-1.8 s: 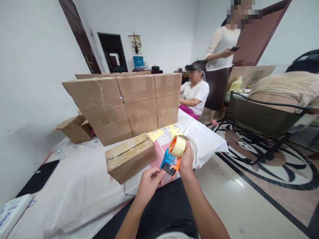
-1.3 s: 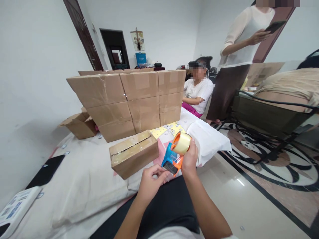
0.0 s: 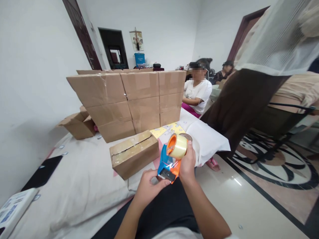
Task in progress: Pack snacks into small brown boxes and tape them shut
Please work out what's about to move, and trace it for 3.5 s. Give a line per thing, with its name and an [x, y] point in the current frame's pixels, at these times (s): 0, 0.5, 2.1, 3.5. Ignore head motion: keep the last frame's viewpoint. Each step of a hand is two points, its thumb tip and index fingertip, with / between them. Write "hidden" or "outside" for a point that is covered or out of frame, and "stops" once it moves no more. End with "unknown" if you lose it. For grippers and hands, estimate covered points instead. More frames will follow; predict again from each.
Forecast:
orange and blue tape dispenser: [172, 157] [174, 157] [180, 132] [161, 132]
left hand: [170, 180]/[168, 181] [169, 178]/[166, 180] [148, 163]/[151, 169] [130, 157]/[133, 159]
right hand: [190, 140]/[180, 138] [193, 141]/[182, 139] [193, 122]/[184, 123] [131, 153]/[132, 154]

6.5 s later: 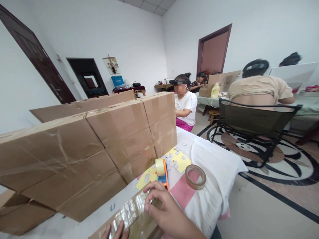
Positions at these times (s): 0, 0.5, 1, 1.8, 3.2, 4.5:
small taped brown box: [131, 220] [127, 219] [124, 234] outside [129, 215] [127, 211]
right hand: [145, 207]/[145, 209] [144, 208]/[144, 210] [141, 206]/[142, 210] [134, 206]/[134, 213] [178, 152]/[177, 152] [154, 208]/[152, 200]

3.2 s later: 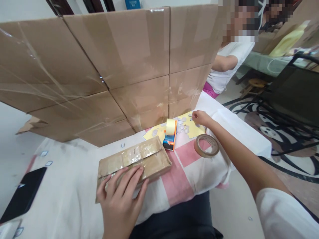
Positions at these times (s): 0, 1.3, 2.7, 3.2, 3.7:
small taped brown box: [133, 165] [137, 155] [216, 143] [231, 97] [197, 105]
left hand: [143, 178]/[142, 169] [122, 180]/[127, 170] unknown
right hand: [194, 119]/[193, 119] [158, 160]/[158, 154] [208, 181]/[212, 153] [227, 113]/[229, 109] unknown

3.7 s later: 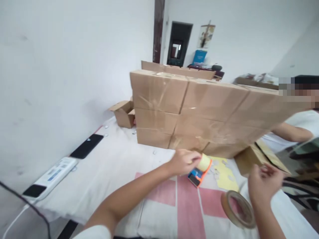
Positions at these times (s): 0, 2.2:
open brown cardboard box: [124, 114] [116, 116]
left hand: [198, 159]/[199, 157] [114, 134]/[101, 121]

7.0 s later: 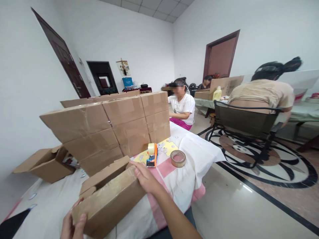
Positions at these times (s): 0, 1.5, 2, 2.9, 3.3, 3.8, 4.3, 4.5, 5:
orange and blue tape dispenser: [152, 155] [151, 155] [155, 158] [156, 183] [153, 183] [157, 175] [159, 170] [160, 172] [161, 173]
long brown box with shiny taped flaps: [111, 198] [114, 195] [113, 196] [106, 204] stops
left hand: [87, 209]/[81, 199] [101, 201]/[99, 190] [112, 198]/[109, 186] [154, 180]/[146, 157] [151, 183]/[146, 164] [155, 190]/[157, 192] [159, 199]/[159, 201] [158, 199]/[156, 207] [157, 200]/[155, 209]
right hand: [135, 170]/[129, 163] [151, 149]/[155, 145] [152, 152]/[153, 150] [158, 175]/[152, 165] [161, 168]/[153, 160] [165, 165]/[159, 161] [168, 159]/[164, 154] [170, 158]/[168, 153] [172, 160]/[170, 155]

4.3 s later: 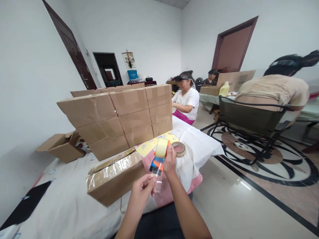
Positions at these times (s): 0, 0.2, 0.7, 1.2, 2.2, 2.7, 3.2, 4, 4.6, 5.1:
orange and blue tape dispenser: [159, 156] [161, 158] [161, 159] [161, 159] [160, 164] [158, 167] [157, 168] stops
left hand: [159, 177]/[158, 180] [158, 178]/[156, 185] [156, 178]/[154, 186] [156, 179]/[155, 185] [155, 184]/[154, 191] [153, 185]/[150, 196] [150, 187]/[148, 198] [151, 189]/[147, 196] [153, 191]/[146, 199] [154, 189]/[148, 197]
right hand: [168, 147]/[166, 143] [171, 146]/[169, 142] [172, 148]/[171, 144] [172, 148]/[171, 144] [170, 151]/[166, 148] [169, 152]/[165, 149] unknown

